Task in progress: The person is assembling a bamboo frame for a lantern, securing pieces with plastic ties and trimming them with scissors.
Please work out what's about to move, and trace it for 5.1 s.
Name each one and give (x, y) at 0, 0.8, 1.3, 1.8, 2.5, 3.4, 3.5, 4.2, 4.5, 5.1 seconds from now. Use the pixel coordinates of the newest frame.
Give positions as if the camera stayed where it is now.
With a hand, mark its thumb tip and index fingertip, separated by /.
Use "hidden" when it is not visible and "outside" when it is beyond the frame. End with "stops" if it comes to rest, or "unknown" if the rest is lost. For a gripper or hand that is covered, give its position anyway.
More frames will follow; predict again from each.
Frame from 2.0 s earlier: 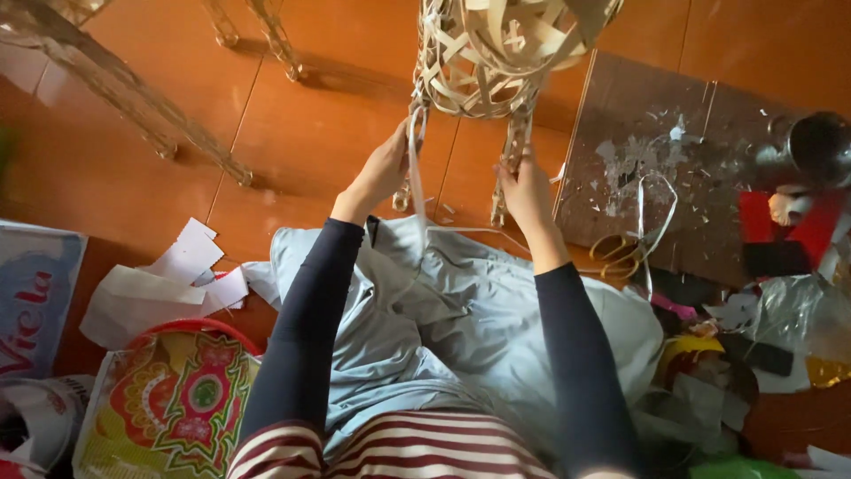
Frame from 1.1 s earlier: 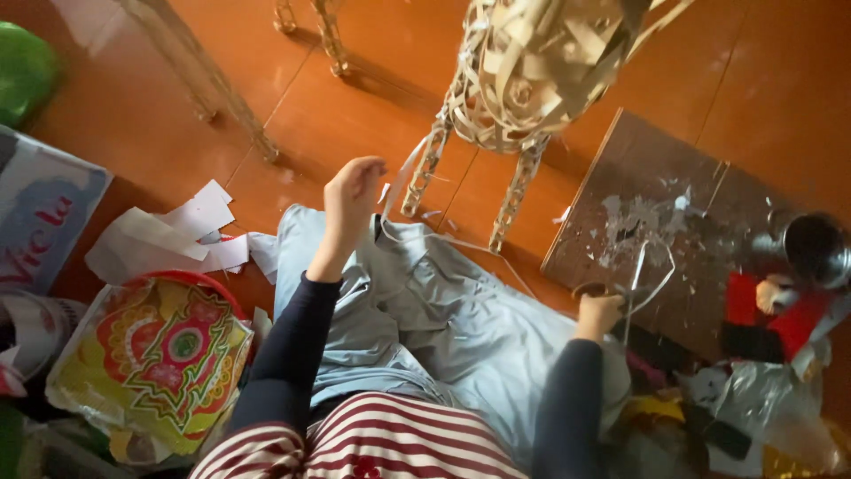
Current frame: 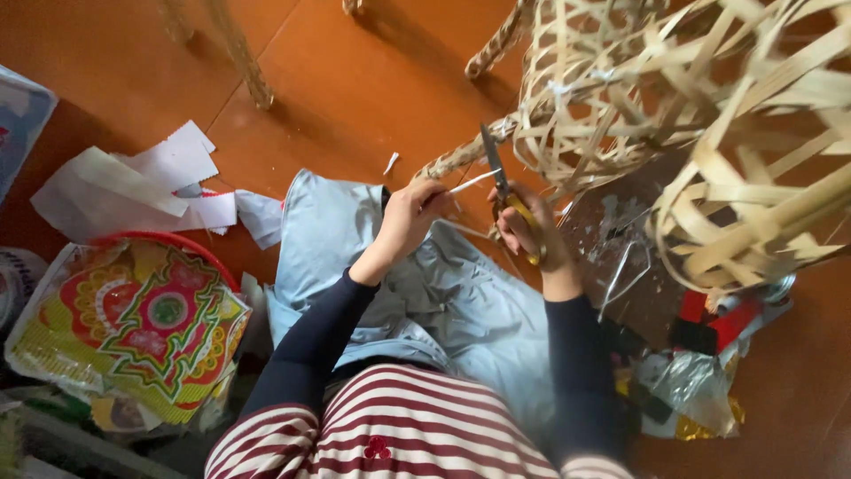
woven bamboo lantern frame: (632, 120) (635, 140) (635, 140) (635, 140) (635, 140) (625, 126) (660, 130) (624, 122) (638, 136) (607, 140)
gold-handled scissors: (507, 197) (498, 233) (498, 232) (493, 254) (490, 208) (602, 262) stops
short white plastic tie: (472, 182) (468, 202) (463, 190) (438, 236) (446, 229) (473, 247) stops
left hand: (447, 198)/(445, 197) (452, 197)/(456, 201) (467, 190)/(465, 200) (445, 191)/(448, 200) (436, 213)/(437, 212) (505, 165)/(519, 111) (503, 161)/(513, 117) (492, 141)/(501, 119) (546, 148)/(538, 64) (534, 106)/(546, 55)
right hand: (508, 213)/(491, 204) (496, 242)/(483, 236) (499, 218)/(485, 230) (493, 264)/(474, 257) (479, 213)/(468, 212) (593, 215)/(603, 196) (583, 207)/(595, 183) (567, 187)/(577, 169) (576, 179)/(587, 151) (583, 166)/(579, 151)

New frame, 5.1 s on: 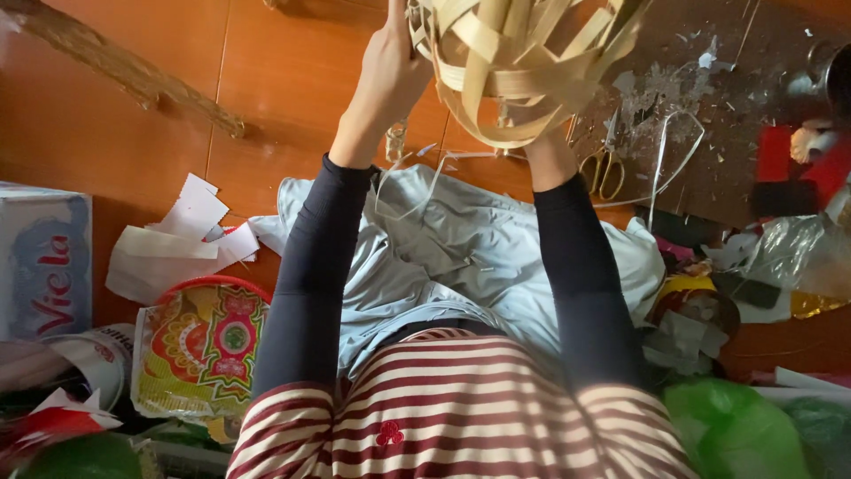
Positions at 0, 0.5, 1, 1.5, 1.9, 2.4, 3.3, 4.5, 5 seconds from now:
woven bamboo lantern frame: (503, 53) (505, 50) (412, 63) (341, 46) (334, 54) (387, 69) (520, 50) outside outside
left hand: (431, 44)/outside (439, 38)/outside (480, 148)/(482, 135) (496, 136)/(500, 127) (493, 131)/(498, 125) (431, 137)/(433, 132) (436, 63)/(432, 68) (406, 51)/(403, 43) (409, 61)/(405, 64)
right hand: (515, 84)/(509, 68) (531, 66)/(517, 63) (494, 146)/(508, 115) (500, 139)/(506, 119) (497, 134)/(500, 115) (509, 152)/(520, 122) (377, 107)/(363, 71) (505, 141)/(498, 98) outside

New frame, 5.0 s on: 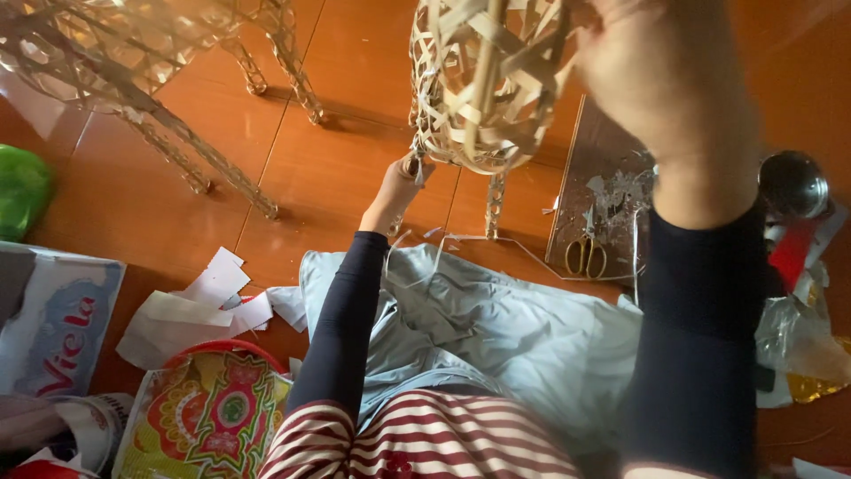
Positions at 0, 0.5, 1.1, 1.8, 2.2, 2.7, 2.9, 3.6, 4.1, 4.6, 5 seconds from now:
woven bamboo lantern frame: (481, 82) (484, 112) (497, 128) (500, 122) (499, 133) (503, 146) (503, 146) (498, 147) (502, 147) (525, 144) (510, 142)
left hand: (432, 166)/(429, 169) (435, 174)/(422, 164) (428, 181)/(420, 162) (430, 184)/(424, 159) (426, 181)/(422, 154) (403, 203)/(397, 174) (408, 190)/(400, 158) (432, 148)/(436, 136) (442, 149)/(432, 141) (443, 149)/(438, 149) (443, 167)/(433, 150)
right hand: (590, 18)/(573, 16) (583, 95)/(583, 59) (497, 184)/(501, 181) (493, 189)/(498, 178) (495, 195)/(499, 187) (519, 222)/(526, 197) (518, 217)/(523, 196) (501, 168)/(506, 175) (465, 191)/(471, 189) (428, 143)/(407, 115) (422, 175)/(391, 138)

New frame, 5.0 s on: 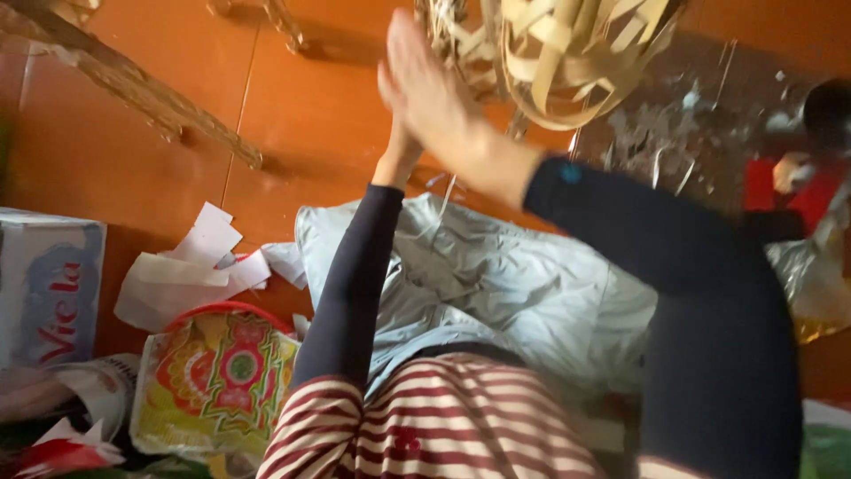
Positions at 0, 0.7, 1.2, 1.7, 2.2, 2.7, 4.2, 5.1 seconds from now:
woven bamboo lantern frame: (532, 53) outside (499, 7) (507, 36) (504, 34) outside hidden outside
long bent white plastic tie: (529, 152) (529, 152) (529, 152) (529, 152) (529, 152) (529, 152) (594, 189) (637, 228)
looped white plastic tie: (673, 170) (673, 170) (673, 170) (673, 170) (673, 170) (673, 170) (673, 170) (805, 237)
left hand: (451, 90)/(438, 67) (442, 40)/outside (451, 38)/outside (408, 115)/(384, 58) (401, 120)/(400, 93) (408, 136)/(397, 100) (376, 196)/(370, 194) (434, 228)/(436, 221)
right hand: (427, 104)/(387, 54) (488, 52)/outside (485, 42)/(497, 8) (500, 113)/(502, 79) (497, 125)/(500, 119) (491, 141)/(499, 130) (548, 228)/(557, 217) (620, 213)/(648, 214)

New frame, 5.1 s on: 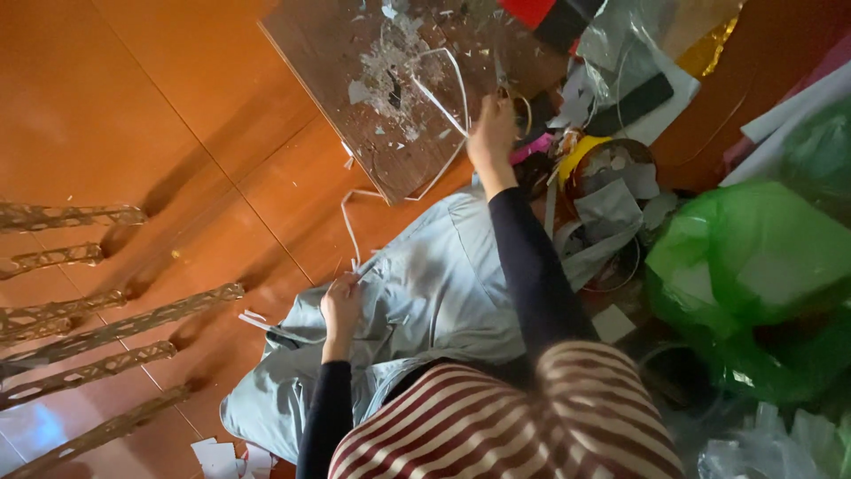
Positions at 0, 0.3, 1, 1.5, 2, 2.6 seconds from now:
gold-handled scissors: (509, 104) (509, 104) (509, 104) (509, 104) (509, 104) (466, 77)
long bent white plastic tie: (379, 196) (384, 213) hidden hidden hidden hidden
looped white plastic tie: (445, 90) (412, 98) (836, 131) hidden hidden hidden
brown board with paper scraps: (379, 80) (379, 80) (379, 80) (379, 80) (353, 51) (294, 52)
left hand: (358, 283)/(356, 275) (348, 279)/(353, 270) (325, 235)/(325, 225) (360, 208)/(357, 200) (380, 187)/(369, 177) (365, 182)/(355, 180)
right hand: (472, 118)/(487, 98) (431, 139)/(433, 119) (799, 172)/(785, 160) (531, 117)/(531, 120) (528, 75)/(531, 87) (488, 67)/(498, 75)

